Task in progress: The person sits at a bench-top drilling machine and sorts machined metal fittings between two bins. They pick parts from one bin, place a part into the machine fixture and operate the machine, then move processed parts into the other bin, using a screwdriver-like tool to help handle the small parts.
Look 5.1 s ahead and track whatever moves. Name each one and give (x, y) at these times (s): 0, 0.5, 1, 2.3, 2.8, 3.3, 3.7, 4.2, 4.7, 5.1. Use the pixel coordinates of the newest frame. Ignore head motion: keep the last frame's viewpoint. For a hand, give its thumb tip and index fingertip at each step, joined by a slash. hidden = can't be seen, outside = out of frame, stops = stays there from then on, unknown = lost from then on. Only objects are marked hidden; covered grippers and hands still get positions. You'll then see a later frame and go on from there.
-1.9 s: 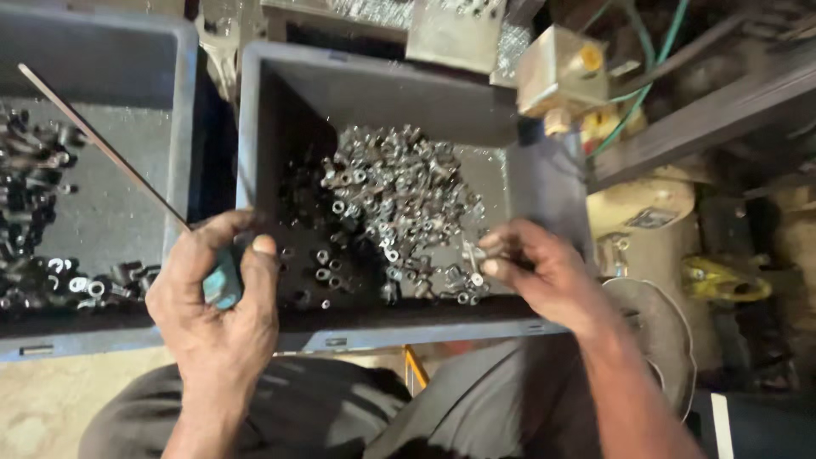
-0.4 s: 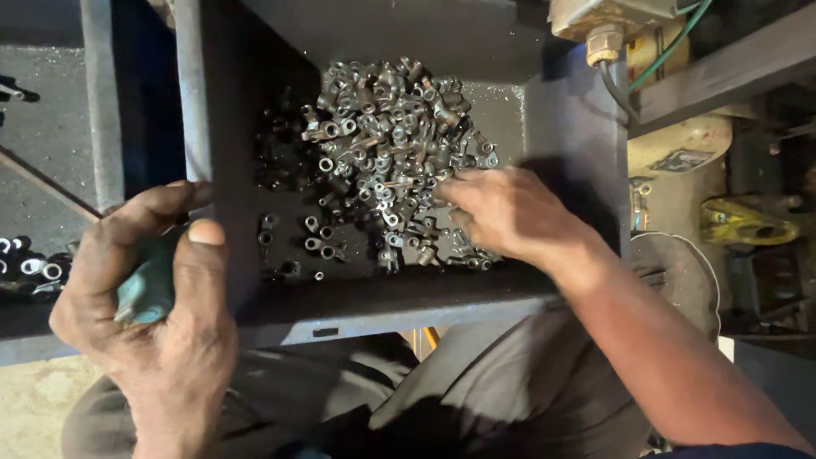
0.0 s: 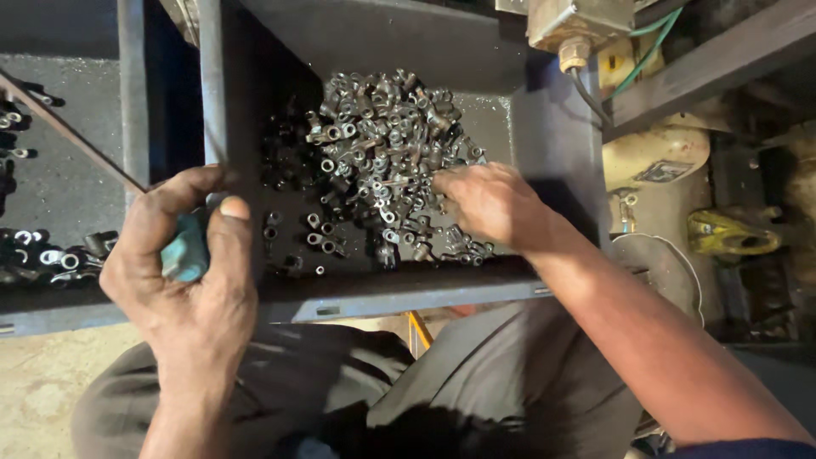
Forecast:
screwdriver with teal handle: (115, 172) (118, 146) (211, 139) (288, 84) (313, 75) (317, 70) (312, 76) (318, 86) (319, 80) (281, 58)
small metal eye fitting: hidden (455, 198) (523, 199) (517, 156) outside outside outside stops
left hand: (228, 201)/(211, 181) (241, 197)/(229, 173) (269, 202)/(201, 118) (304, 89)/(298, 60) (303, 111)/(307, 77) (301, 105)/(308, 75) (301, 103)/(305, 71) (308, 123)/(314, 81) (313, 125)/(321, 86) (291, 101)/(284, 77)
right hand: (452, 203)/(436, 182) (461, 220)/(463, 200) (518, 201)/(514, 162) (526, 167)/(520, 155) outside outside outside outside (678, 122)/(725, 15) (549, 159)/(555, 133)

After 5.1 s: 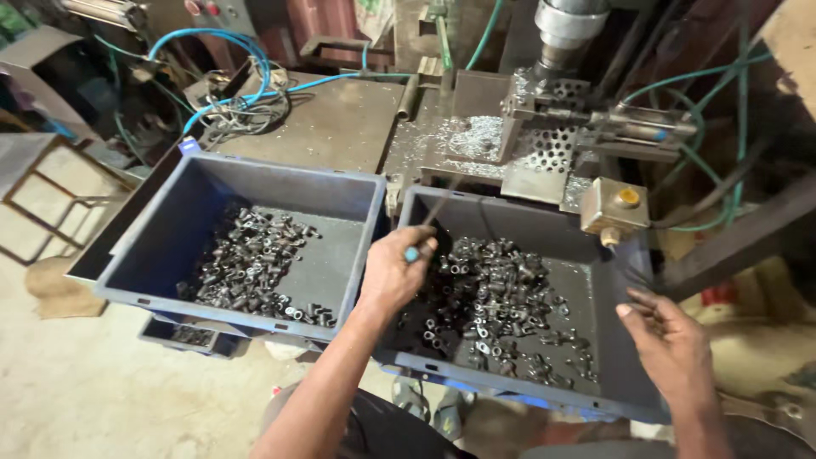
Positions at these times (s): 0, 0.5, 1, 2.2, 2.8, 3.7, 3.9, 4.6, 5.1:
screwdriver with teal handle: (428, 222) (278, 215) (256, 219) (503, 318) (499, 290) (534, 117) (541, 107) (442, 215) (446, 216)
small metal eye fitting: hidden hidden hidden (544, 304) (591, 296) (633, 291) (630, 290) (622, 283) (545, 131)
left hand: (429, 242)/(428, 231) (283, 254)/(279, 247) (276, 262)/(266, 261) (522, 324)/(530, 311) (482, 340)/(491, 289) (509, 127)/(508, 125) (520, 120)/(516, 122) (439, 230)/(437, 215) (440, 231)/(439, 214)
right hand: (625, 313)/(631, 293) (526, 392)/(523, 301) (520, 366)/(511, 301) (537, 309)/(519, 307) (579, 311)/(574, 297) (629, 300)/(626, 295) (626, 301)/(623, 296) (626, 293)/(623, 284) (560, 133)/(560, 131)

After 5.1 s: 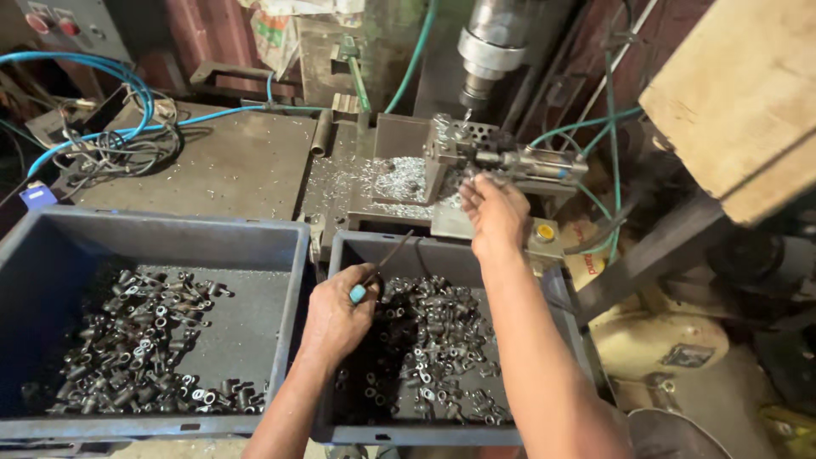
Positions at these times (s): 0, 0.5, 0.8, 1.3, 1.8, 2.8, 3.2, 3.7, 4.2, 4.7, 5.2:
screwdriver with teal handle: (379, 268) (373, 262) (377, 262) (377, 266) (377, 265) hidden hidden hidden hidden (313, 294) (490, 313)
small metal eye fitting: (469, 177) (465, 151) stops
small metal eye fitting: hidden hidden hidden hidden hidden hidden hidden hidden hidden (324, 280) (496, 331)
left hand: (374, 285)/(370, 266) (372, 282)/(367, 262) (372, 284)/(367, 263) (371, 288)/(371, 266) (374, 287)/(373, 268) (174, 352)/(162, 356) (197, 328)/(198, 334) (200, 320)/(197, 318) (203, 328)/(197, 329) (334, 305)/(313, 289) (508, 370)/(491, 348)
right hand: (479, 177)/(479, 175) (473, 163)/(474, 158) (536, 230)/(544, 211) (448, 345)/(434, 303) (502, 323)/(479, 306) (494, 382)/(492, 356) unknown

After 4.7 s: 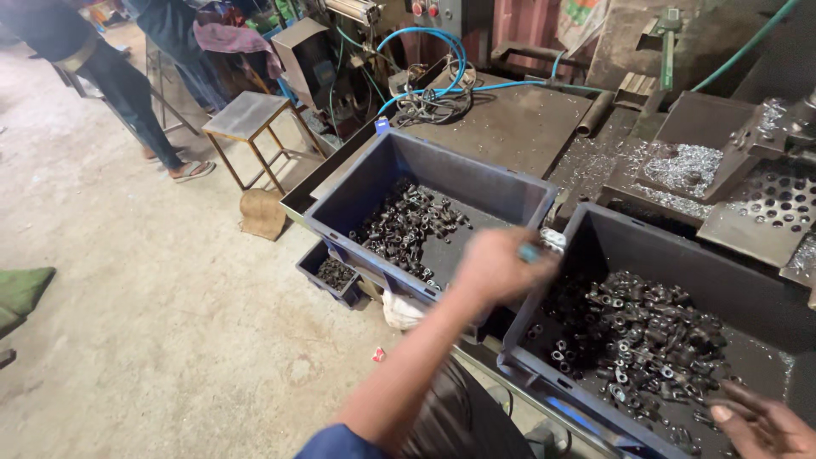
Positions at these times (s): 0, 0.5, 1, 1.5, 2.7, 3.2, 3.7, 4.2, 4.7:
screwdriver with teal handle: (538, 247) (737, 349) (723, 356) (734, 371) (678, 229) (788, 163) (788, 163) (739, 147) (606, 255)
small metal eye fitting: (552, 240) (739, 390) (726, 391) (739, 406) outside (811, 411) outside outside (808, 347)
left hand: (553, 263)/(539, 244) (734, 418)/(720, 388) (708, 413)/(708, 390) (709, 421)/(716, 401) (674, 248)/(686, 226) (758, 154)/(743, 159) (755, 158)/(746, 160) (725, 174)/(719, 164) (603, 266)/(604, 253)
right hand: (719, 405)/(725, 402) (727, 422)/(735, 390) (728, 417)/(726, 399) (737, 424)/(742, 393) outside (801, 432)/(805, 425) (809, 435)/(815, 426) outside outside

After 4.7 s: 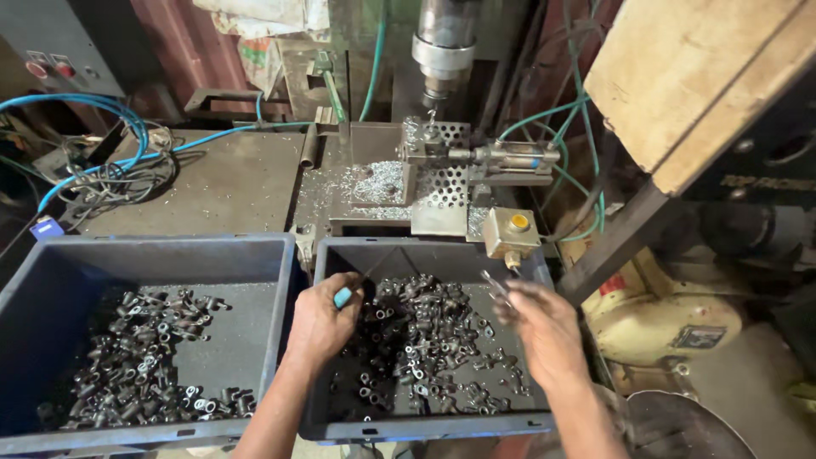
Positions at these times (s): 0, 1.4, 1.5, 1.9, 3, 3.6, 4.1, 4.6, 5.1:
screwdriver with teal handle: (358, 280) (365, 275) (367, 273) (364, 269) (195, 290) (206, 294) (184, 291) (356, 314) (395, 327)
small metal eye fitting: (496, 288) (431, 154) stops
left hand: (360, 291)/(357, 278) (359, 292)/(360, 277) (358, 292)/(360, 275) (365, 286)/(360, 271) (197, 323)/(196, 332) (197, 336)/(195, 344) (217, 325)/(203, 324) (410, 336)/(405, 335) (452, 347)/(447, 345)
right hand: (516, 295)/(510, 286) (504, 230)/(516, 208) (502, 232)/(516, 209) (511, 293)/(532, 260) (533, 322)/(544, 305) (527, 325)/(536, 303) (520, 325)/(529, 305) (466, 364)/(474, 324) (468, 364)/(471, 336)

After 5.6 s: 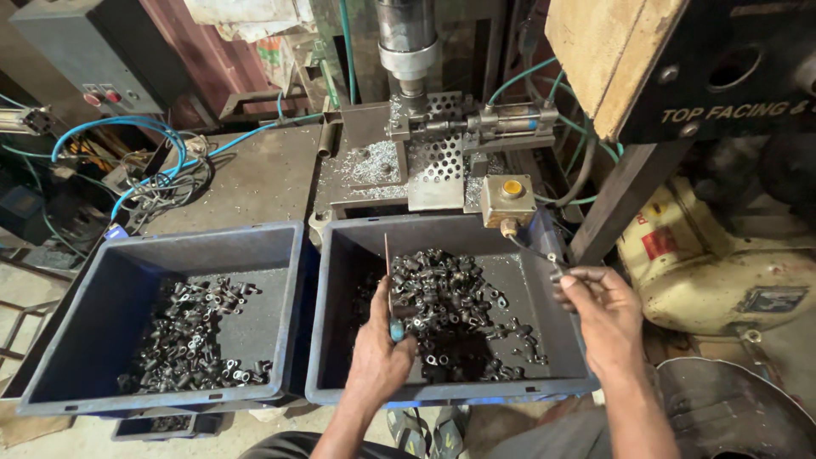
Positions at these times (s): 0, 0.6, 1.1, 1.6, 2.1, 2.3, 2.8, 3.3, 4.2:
screwdriver with teal handle: (390, 293) (394, 137) (415, 129) (338, 243) (370, 255) (372, 251) (372, 249) (372, 249) (352, 244)
small metal eye fitting: (557, 269) (555, 265) (554, 266) (550, 266) (438, 175) (437, 142) (421, 125) stops
left hand: (407, 341)/(382, 274) (372, 163)/(379, 146) (399, 147)/(390, 141) (351, 251)/(348, 240) (367, 265)/(363, 251) (367, 264)/(364, 249) (368, 264)/(366, 249) (367, 269)/(365, 247) (353, 262)/(353, 249)
right hand: (564, 282)/(568, 273) (562, 283)/(563, 275) (558, 285)/(558, 276) (560, 284)/(559, 272) (465, 183)/(464, 179) (458, 139)/(461, 140) (453, 137)/(455, 132) (468, 218)/(484, 182) (484, 329)/(488, 294)

